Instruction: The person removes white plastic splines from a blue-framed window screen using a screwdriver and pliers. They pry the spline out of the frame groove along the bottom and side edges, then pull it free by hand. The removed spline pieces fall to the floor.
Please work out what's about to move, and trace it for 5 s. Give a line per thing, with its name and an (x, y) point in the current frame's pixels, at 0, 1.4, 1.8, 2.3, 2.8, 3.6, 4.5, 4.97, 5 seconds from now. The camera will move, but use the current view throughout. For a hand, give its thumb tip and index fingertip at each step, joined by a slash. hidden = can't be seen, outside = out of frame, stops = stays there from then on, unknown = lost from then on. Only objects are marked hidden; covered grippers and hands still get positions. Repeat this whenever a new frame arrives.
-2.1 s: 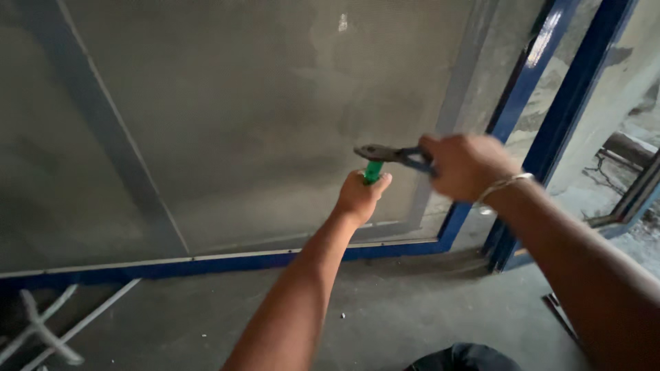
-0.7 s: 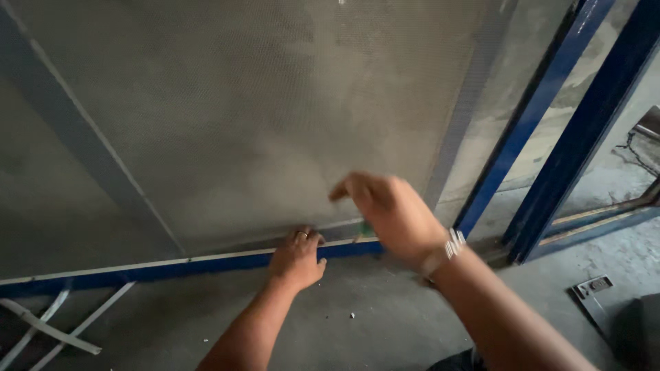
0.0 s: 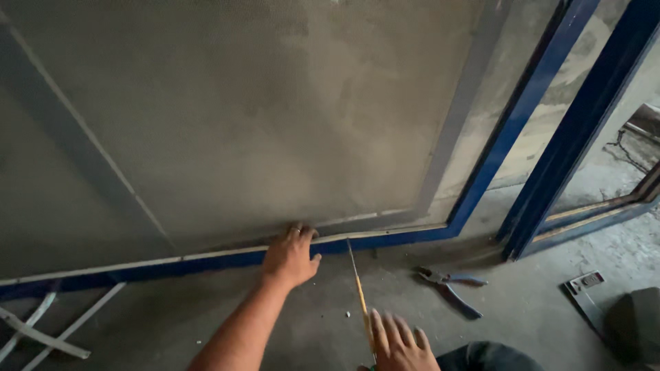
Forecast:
green and yellow screwdriver: (362, 299) (397, 241) (402, 279) (396, 272) (394, 273) (435, 289) (362, 278) (322, 252) (322, 251)
left hand: (319, 255)/(313, 233) (321, 252)/(306, 240) (321, 249)/(306, 233) (321, 249)/(306, 237) (371, 229)/(370, 224) (362, 232)/(361, 230) (358, 249)/(341, 234) (290, 255)/(283, 268) (290, 251)/(283, 264)
right hand: (363, 351)/(371, 307) (433, 249)/(441, 247) (437, 300)/(420, 293) (420, 286)/(413, 281) (422, 291)/(405, 271) (457, 315)/(448, 314) (351, 273)/(342, 277) (429, 240)/(437, 233) (451, 233)/(469, 221)

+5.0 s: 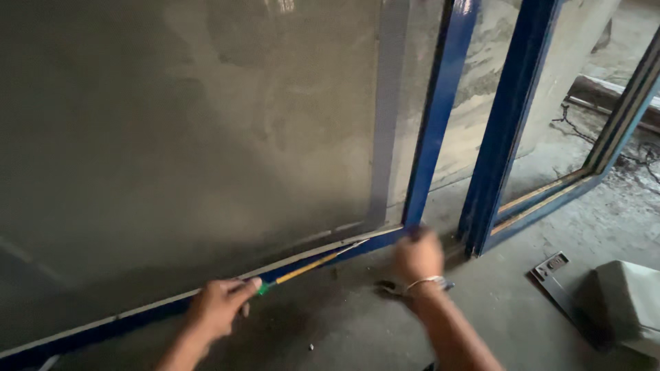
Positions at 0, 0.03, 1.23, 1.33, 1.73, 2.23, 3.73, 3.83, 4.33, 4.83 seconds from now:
green and yellow screwdriver: (292, 274) (292, 273) (257, 316) (250, 316) (253, 299) (273, 284) (340, 314) (346, 319) (418, 276) (401, 279)
blue-framed window screen: (217, 144) (217, 144) (208, 163) (203, 162) (199, 164) (199, 162) (142, 174) (142, 174) (142, 174) (160, 192)
left hand: (258, 284)/(253, 298) (256, 280)/(252, 293) (209, 341)/outside (202, 341)/outside (204, 312)/(203, 322) (241, 295)/(236, 308) (319, 356)/(313, 355) (315, 358)/(312, 354) (199, 313)/(200, 321) (175, 314)/(185, 317)
right hand: (398, 243)/(406, 235) (420, 232)/(435, 217) (382, 231)/(390, 221) (381, 230)/(392, 220) (384, 230)/(394, 220) (386, 231)/(394, 224) (314, 351)/(319, 347) (323, 355)/(329, 348) (454, 297)/(457, 281) (440, 290)/(439, 279)

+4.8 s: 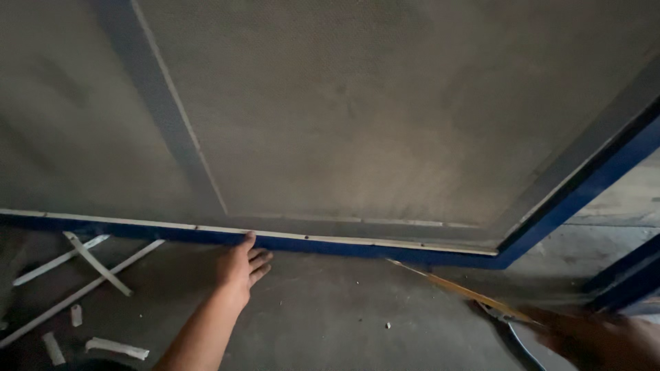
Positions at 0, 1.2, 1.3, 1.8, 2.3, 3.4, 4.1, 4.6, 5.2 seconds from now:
green and yellow screwdriver: (480, 298) (424, 253) (422, 253) (409, 246) (414, 243) (410, 234) (409, 241) (414, 243) (406, 248)
blue-framed window screen: (299, 124) (309, 123) (311, 123) (297, 102) (296, 101) (280, 86) (280, 86) (288, 104) (288, 120)
long white spline piece: (400, 244) (400, 244) (400, 244) (400, 244) (400, 244) (354, 133) (101, 227) (53, 284) (53, 284)
left hand: (252, 235)/(256, 240) (252, 239)/(258, 243) (253, 237)/(259, 241) (260, 232)/(265, 236) (272, 235)/(272, 239) (353, 181)/(327, 174) (151, 222)/(162, 236) (219, 220)/(221, 227) (217, 229)/(218, 238)
right hand: (525, 329)/(524, 316) (462, 266)/(463, 266) (448, 263)/(450, 263) (432, 256)/(432, 247) (442, 251)/(454, 255) (433, 254)/(433, 238) (446, 255)/(438, 243) (445, 254)/(442, 248) (441, 258)/(435, 254)

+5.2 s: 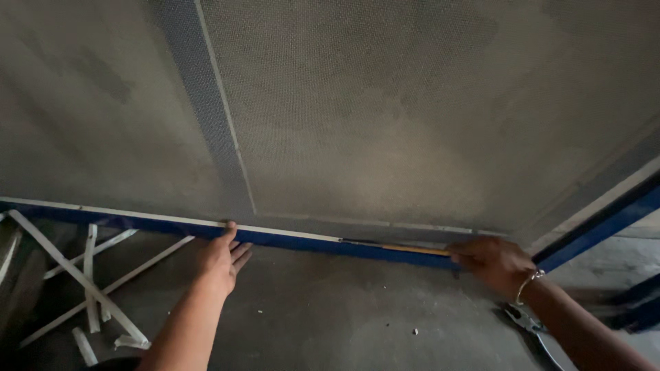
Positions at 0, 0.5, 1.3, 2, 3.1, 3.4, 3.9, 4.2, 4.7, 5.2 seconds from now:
green and yellow screwdriver: (423, 250) (418, 238) (414, 237) (395, 222) (386, 227) (448, 247) (432, 251) (427, 251) (417, 247) (418, 237)
blue-framed window screen: (315, 118) (313, 113) (315, 100) (310, 102) (313, 101) (312, 107) (316, 116) (311, 119) (315, 112) (322, 103)
left hand: (235, 225)/(234, 234) (238, 223)/(241, 227) (245, 228)/(244, 227) (246, 228)/(244, 230) (248, 228)/(251, 231) (244, 228)/(243, 230) (237, 233)/(234, 236) stops
right hand: (459, 262)/(452, 258) (464, 250)/(469, 245) (448, 236)/(455, 236) (433, 221)/(440, 220) (411, 229)/(425, 233) (492, 259)/(497, 258) (469, 258)/(472, 258) (463, 255)/(467, 258) (454, 259)/(449, 247) (459, 245)/(462, 242)

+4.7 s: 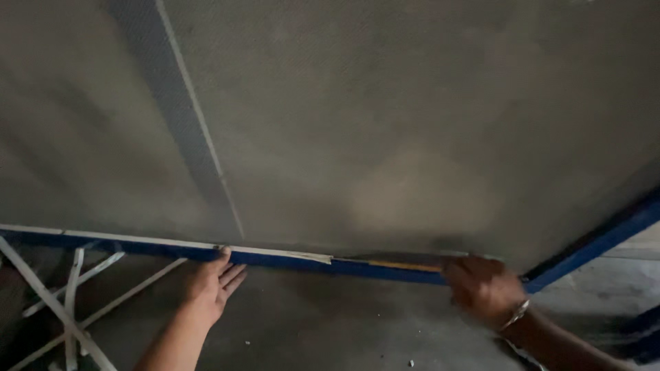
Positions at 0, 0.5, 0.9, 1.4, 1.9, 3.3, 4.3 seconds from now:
green and yellow screwdriver: (415, 267) (415, 258) (406, 271) (407, 261) (381, 249) (425, 268) (390, 263)
blue-framed window screen: (307, 132) (314, 122) (305, 127) (308, 124) (295, 120) (280, 114) (281, 116)
left hand: (228, 253)/(229, 254) (230, 252)/(229, 251) (230, 252)/(232, 253) (234, 252)/(237, 251) (244, 250)/(245, 254) (276, 245)/(267, 253) (231, 238)/(242, 253)
right hand: (453, 280)/(447, 267) (457, 266)/(460, 262) (437, 280)/(434, 267) (437, 264)/(437, 255) (414, 243)/(410, 238) (465, 279)/(464, 273) (427, 276)/(425, 266)

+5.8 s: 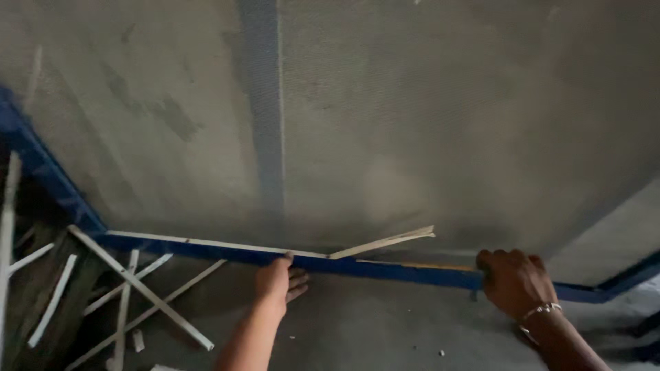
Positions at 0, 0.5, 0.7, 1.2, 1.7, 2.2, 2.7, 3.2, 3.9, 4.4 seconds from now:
green and yellow screwdriver: (433, 267) (482, 284) (486, 263) (435, 273) (409, 275) (420, 272) (412, 273) (403, 272) (400, 271) (392, 274)
blue-framed window screen: (349, 134) (411, 131) (411, 131) (411, 131) (411, 131) (335, 145) (335, 152) (336, 147) (346, 143) (342, 147)
short white spline piece: (366, 246) (349, 243) (356, 237) (250, 270) (72, 303) stops
left hand: (289, 256)/(293, 258) (338, 256)/(321, 245) (354, 239)/(338, 235) (257, 244)/(262, 246) (194, 251)/(196, 251) (234, 249)/(237, 255) (232, 254)/(232, 259) (231, 255)/(234, 260) (225, 254)/(226, 259) (223, 257)/(222, 264)
right hand: (486, 278)/(483, 272) (500, 303)/(505, 300) (477, 286)/(481, 280) (452, 296)/(452, 285) (436, 299)/(440, 283) (462, 287)/(449, 267) (448, 285)/(435, 269) (441, 276)/(430, 263) (454, 286)/(437, 265) (457, 284)/(436, 266)

